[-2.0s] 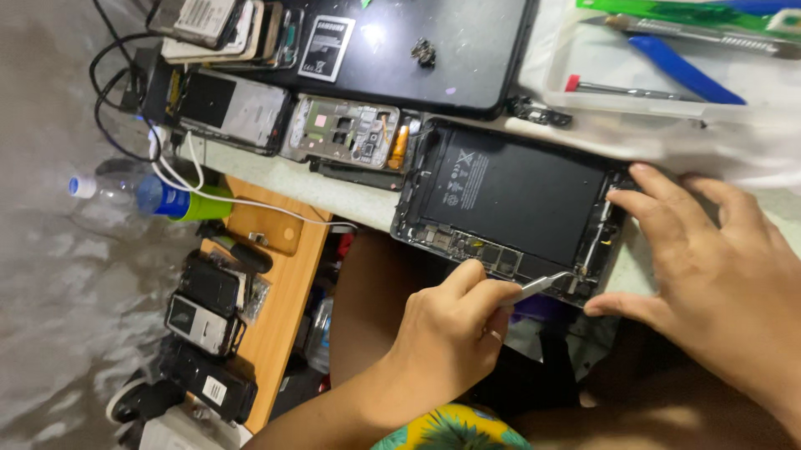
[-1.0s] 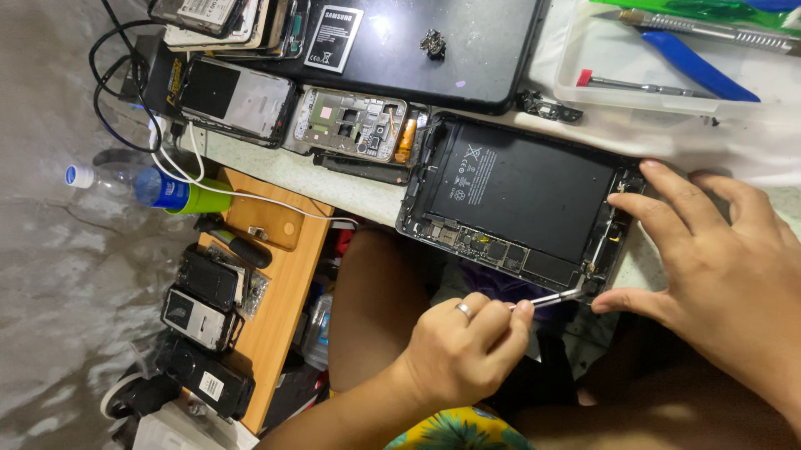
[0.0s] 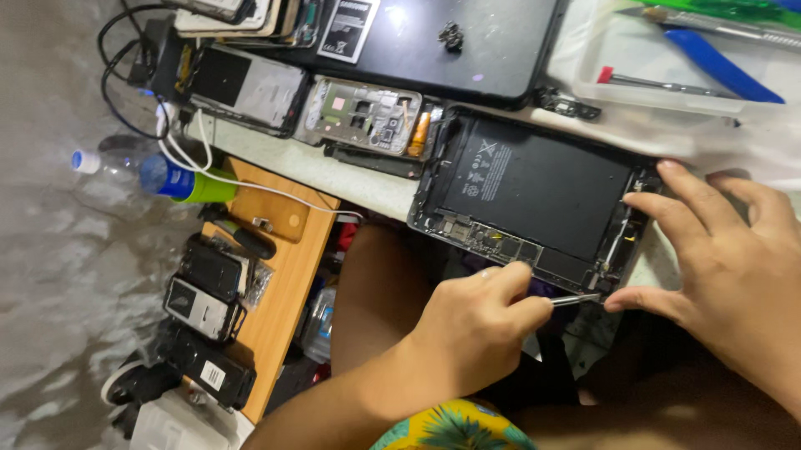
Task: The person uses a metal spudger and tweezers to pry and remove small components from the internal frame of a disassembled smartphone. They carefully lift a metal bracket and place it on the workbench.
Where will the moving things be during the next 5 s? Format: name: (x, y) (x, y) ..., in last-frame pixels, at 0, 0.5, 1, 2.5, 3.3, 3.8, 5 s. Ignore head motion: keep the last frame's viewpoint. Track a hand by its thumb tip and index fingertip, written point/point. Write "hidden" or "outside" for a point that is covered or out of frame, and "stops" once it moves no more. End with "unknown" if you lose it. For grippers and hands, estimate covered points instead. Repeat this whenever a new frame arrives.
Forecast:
curved metal tweezers: (558, 301) (555, 299) (553, 265) (564, 234) (559, 219) (500, 258) (492, 278)
left hand: (527, 322)/(527, 323) (523, 316)/(537, 300) (525, 274)/(536, 261) (525, 224)/(558, 223) (520, 219)/(540, 211) (467, 276)/(485, 264) (465, 302)/(509, 279)

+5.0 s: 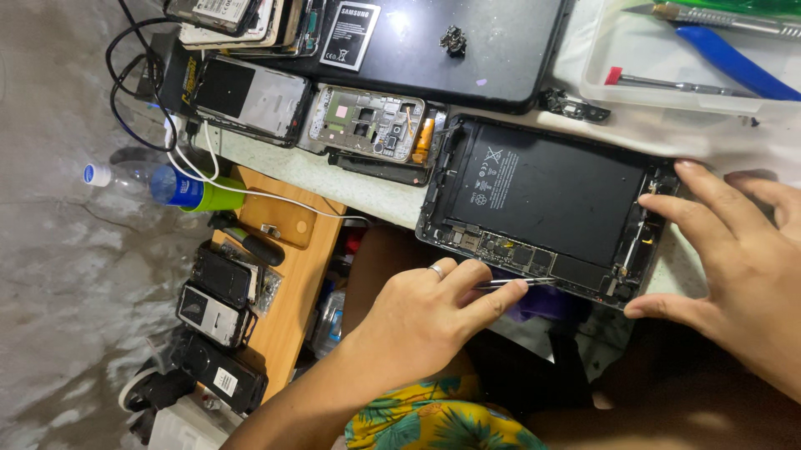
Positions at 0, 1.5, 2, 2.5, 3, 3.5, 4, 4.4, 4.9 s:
curved metal tweezers: (504, 283) (518, 286) (695, 88) (756, 63) outside stops
red-capped precision screwdriver: (673, 85) (673, 85) (673, 85) hidden hidden hidden (506, 270) (523, 295) hidden
left hand: (477, 307)/(522, 284) (489, 319)/(532, 286) (594, 118)/(651, 89) outside (709, 49)/(711, 50) (737, 33)/outside (495, 282)/(488, 255) (515, 317)/(531, 308) (529, 314)/(555, 306)
right hand: (635, 306)/(659, 197) (635, 305)/(659, 192) (641, 305)/(666, 194) (635, 304)/(670, 195) (638, 303)/(667, 193) (637, 302)/(663, 191) (631, 300)/(644, 195) (625, 308)/(603, 224) (628, 306)/(607, 224)

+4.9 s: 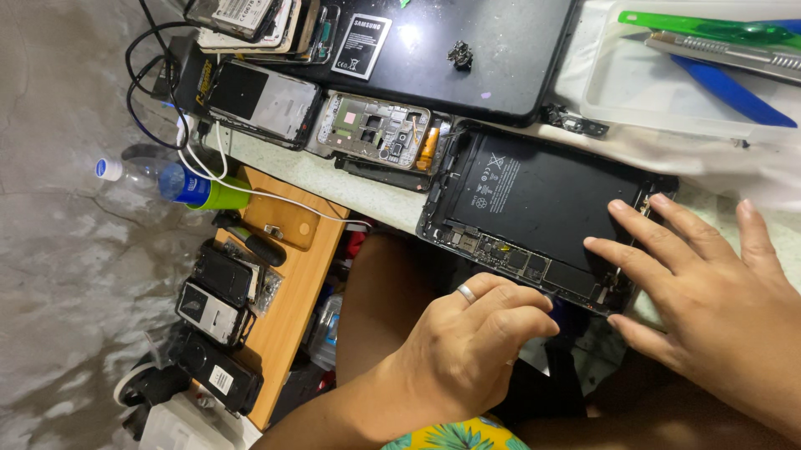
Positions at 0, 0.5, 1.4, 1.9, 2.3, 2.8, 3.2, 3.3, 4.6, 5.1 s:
left hand: (520, 322)/(543, 314) (526, 329)/(554, 319) (527, 333)/(547, 326) (534, 323)/(550, 318) (558, 337)/(563, 329) (556, 332)/(564, 325) (550, 325)/(559, 318) (545, 324)/(559, 315) (579, 336)/(571, 324) (574, 332)/(562, 315)
right hand: (619, 320)/(601, 238) (617, 319)/(599, 238) (616, 320)/(598, 237) (615, 319)/(599, 238) (613, 319)/(597, 237) (616, 321)/(599, 240) (612, 321)/(596, 239) (614, 321)/(592, 241) (613, 325)/(584, 257) (611, 322)/(583, 253)

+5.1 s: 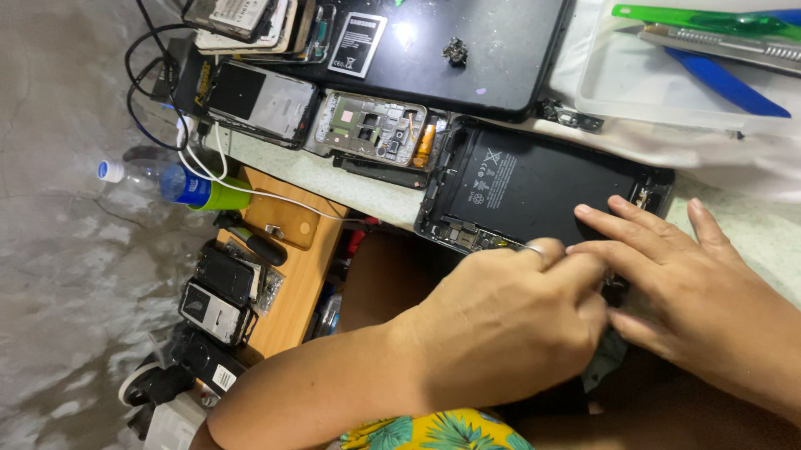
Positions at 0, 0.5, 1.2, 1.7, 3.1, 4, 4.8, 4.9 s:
left hand: (571, 325)/(560, 308) (582, 316)/(574, 301) (585, 305)/(578, 294) (592, 306)/(585, 291) (575, 326)/(566, 318) (523, 297)/(520, 295) (503, 285)/(487, 302) (504, 297)/(486, 308)
right hand: (610, 317)/(582, 248) (611, 316)/(584, 244) (617, 315)/(589, 242) (610, 316)/(585, 252) (594, 301)/(573, 269) (587, 287)/(570, 258) (478, 36)/(484, 40) (469, 32)/(474, 39)

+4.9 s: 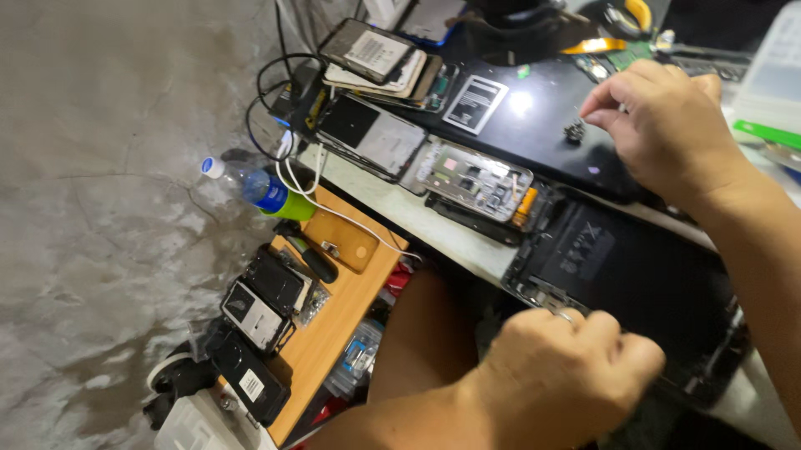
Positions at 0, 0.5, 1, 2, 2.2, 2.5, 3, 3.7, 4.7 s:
left hand: (622, 363)/(603, 369) (623, 361)/(602, 370) (626, 367)/(629, 368) (665, 406)/(657, 410) (671, 408)/(659, 409) (668, 408)/(660, 408) (712, 418)/(689, 415) (738, 428)/(719, 417) (747, 434)/(750, 410)
right hand: (593, 118)/(595, 125) (717, 105)/(729, 108) (760, 370)/(768, 344) (686, 405)/(686, 346) (686, 405)/(685, 346) (686, 404)/(686, 345) (694, 398)/(686, 342) (698, 394)/(677, 362) (703, 394)/(683, 363)

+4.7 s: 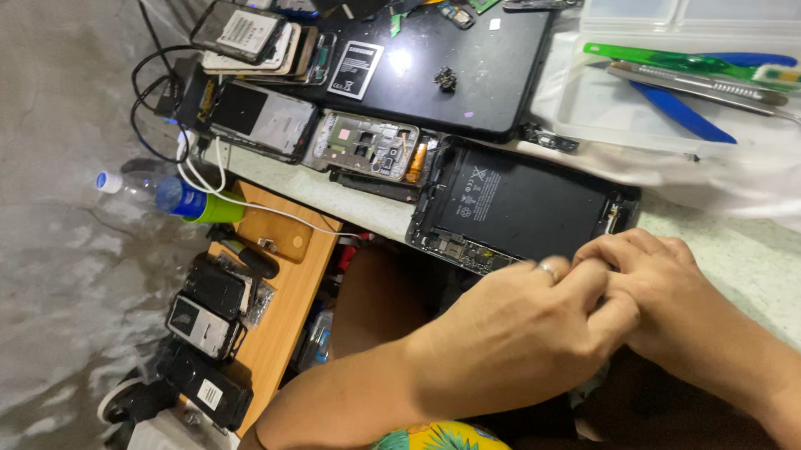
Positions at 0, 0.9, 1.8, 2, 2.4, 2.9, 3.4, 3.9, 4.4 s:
left hand: (590, 341)/(590, 319) (595, 349)/(586, 335) (578, 334)/(573, 324) (571, 331)/(567, 326) (574, 322)/(573, 316) (567, 322)/(561, 321) (557, 317)/(555, 314) (557, 313)/(552, 312) (544, 302)/(535, 300)
right hand: (597, 313)/(578, 289) (598, 312)/(578, 288) (593, 323)/(569, 288) (587, 324)/(568, 290) (589, 324)/(573, 296) (587, 315)/(568, 281) (583, 308)/(573, 282) (577, 307)/(575, 288) (568, 306)/(562, 282)

